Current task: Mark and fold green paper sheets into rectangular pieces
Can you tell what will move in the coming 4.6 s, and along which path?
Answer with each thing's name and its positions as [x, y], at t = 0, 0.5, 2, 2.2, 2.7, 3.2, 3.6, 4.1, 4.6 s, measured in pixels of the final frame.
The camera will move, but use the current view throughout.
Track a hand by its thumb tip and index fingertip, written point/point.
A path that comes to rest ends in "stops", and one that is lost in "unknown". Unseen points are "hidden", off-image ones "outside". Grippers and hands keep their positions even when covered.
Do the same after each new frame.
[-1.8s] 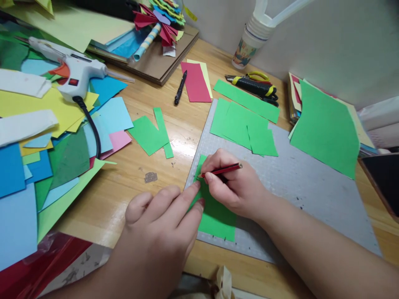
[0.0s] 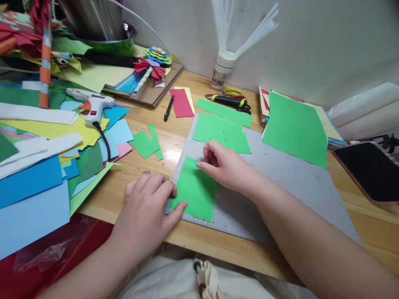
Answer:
red and black pencil: [214, 159] [245, 171] [291, 157] stops
small green paper rectangle: [195, 189] [203, 188] [236, 178] [237, 176] [241, 174] [243, 174] [241, 173] [242, 168] [241, 167]
left hand: [178, 200]/[172, 199] [192, 192]/[183, 190] [230, 194]/[225, 196] [238, 189]/[228, 190] [239, 184]/[230, 186] [241, 187]/[231, 187] [242, 184]/[229, 189] [243, 185]/[248, 189] [243, 191]/[255, 195]
right hand: [199, 165]/[208, 161] [238, 170]/[233, 167] [257, 198]/[256, 202] [253, 191]/[257, 197] [273, 185]/[258, 186] [279, 190]/[258, 192] [272, 192]/[253, 194] [272, 192]/[253, 193] [275, 186]/[256, 188]

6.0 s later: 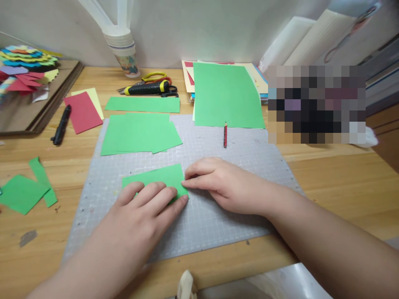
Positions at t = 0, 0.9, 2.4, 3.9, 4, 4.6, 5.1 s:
small green paper rectangle: [156, 178] [156, 177] [176, 181] [153, 189] [155, 191] [153, 193] [161, 194]
left hand: [151, 214]/[185, 203] [150, 214]/[186, 201] [178, 191]/[163, 202] [159, 236]/[165, 208] [143, 244]/[152, 214] [124, 221]/[119, 216] [154, 224]/[150, 230]
right hand: [200, 184]/[186, 196] [200, 185]/[186, 195] [203, 187]/[187, 200] [199, 190]/[190, 203] [202, 189]/[190, 203] [201, 189]/[187, 202] [183, 226]/[165, 224]

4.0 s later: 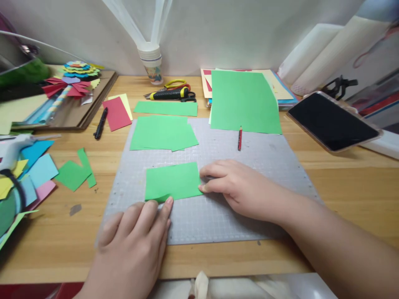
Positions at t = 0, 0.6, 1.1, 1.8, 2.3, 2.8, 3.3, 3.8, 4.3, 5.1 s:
small green paper rectangle: [173, 183] [172, 184] [179, 186] [177, 188] [179, 188] [179, 188] [178, 190] [168, 189] stops
left hand: [162, 226]/[170, 202] [147, 204]/[143, 201] [172, 211]/[168, 216] [158, 218]/[169, 223] [158, 217]/[166, 225] [157, 218]/[166, 223] [153, 219]/[167, 218] [146, 239]/[162, 227] [149, 236]/[163, 226] [152, 237]/[166, 222]
right hand: [216, 185]/[204, 197] [215, 185]/[201, 196] [198, 214]/[181, 211] [179, 242]/[173, 225] [196, 220]/[181, 216] [217, 200]/[202, 191] [209, 194]/[202, 190] [174, 214]/[178, 215] [176, 209]/[177, 213] [175, 208]/[176, 213]

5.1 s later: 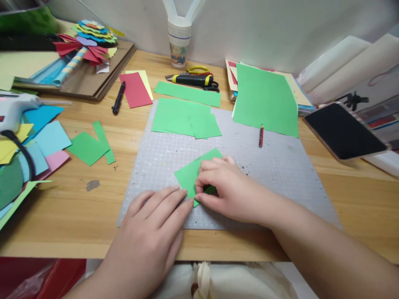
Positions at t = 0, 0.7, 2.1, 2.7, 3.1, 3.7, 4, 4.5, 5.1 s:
small green paper rectangle: [195, 174] [205, 174] [205, 174] [204, 174] [205, 174] [208, 168] [210, 161] [211, 166] [204, 174]
left hand: [180, 218]/[193, 205] [182, 215]/[194, 205] [180, 214]/[193, 206] [179, 217]/[192, 205] [185, 217]/[196, 207] [221, 199]/[222, 188] [224, 190]/[230, 178] [222, 197]/[224, 185] [188, 230]/[196, 220]
right hand: [199, 193]/[200, 198] [214, 220]/[199, 204] [235, 198]/[217, 184] [249, 180]/[232, 173] [248, 180]/[233, 175] [245, 175]/[249, 189] [248, 160]/[235, 168] [242, 167]/[227, 169] [232, 177]/[232, 168]

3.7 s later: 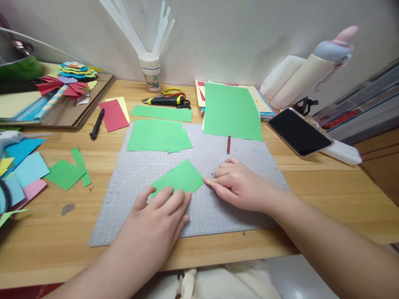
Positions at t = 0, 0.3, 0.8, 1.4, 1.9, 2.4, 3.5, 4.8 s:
small green paper rectangle: [178, 181] [180, 174] [181, 178] [178, 187] [185, 186] [185, 186] [183, 184] [188, 186]
left hand: [186, 209]/[191, 198] [194, 199]/[201, 188] [190, 206]/[194, 194] [156, 242]/[164, 231] [183, 200]/[178, 203] [183, 198]/[178, 203] [179, 197]/[189, 200] [179, 198]/[188, 198]
right hand: [210, 183]/[218, 195] [210, 169]/[203, 178] [207, 177]/[198, 179] [202, 186]/[202, 177] [201, 193]/[206, 195] [202, 191]/[206, 193] [201, 191]/[199, 189] [219, 214]/[209, 199]

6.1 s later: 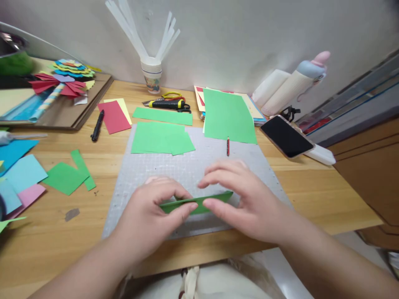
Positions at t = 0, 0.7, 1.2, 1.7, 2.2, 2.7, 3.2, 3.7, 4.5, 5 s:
small green paper rectangle: [197, 205] [189, 218] [188, 208] [190, 204] [194, 242] [210, 216] [222, 250] [184, 199] [197, 184] [200, 186]
left hand: [193, 202]/[189, 209] [192, 199]/[189, 212] [188, 191]/[183, 204] [184, 182]/[176, 190] [187, 213]/[187, 220] [181, 214]/[179, 216] [201, 208]/[203, 205] [186, 195]/[187, 179] [184, 186]/[182, 170] [182, 195]/[183, 197]
right hand: [207, 194]/[204, 192] [201, 200]/[198, 206] [223, 198]/[222, 201] [214, 187]/[215, 187] [195, 213]/[197, 216] [217, 188]/[223, 193] [212, 206]/[211, 197] [191, 188]/[190, 182] [200, 173]/[201, 166] [205, 182]/[202, 172]

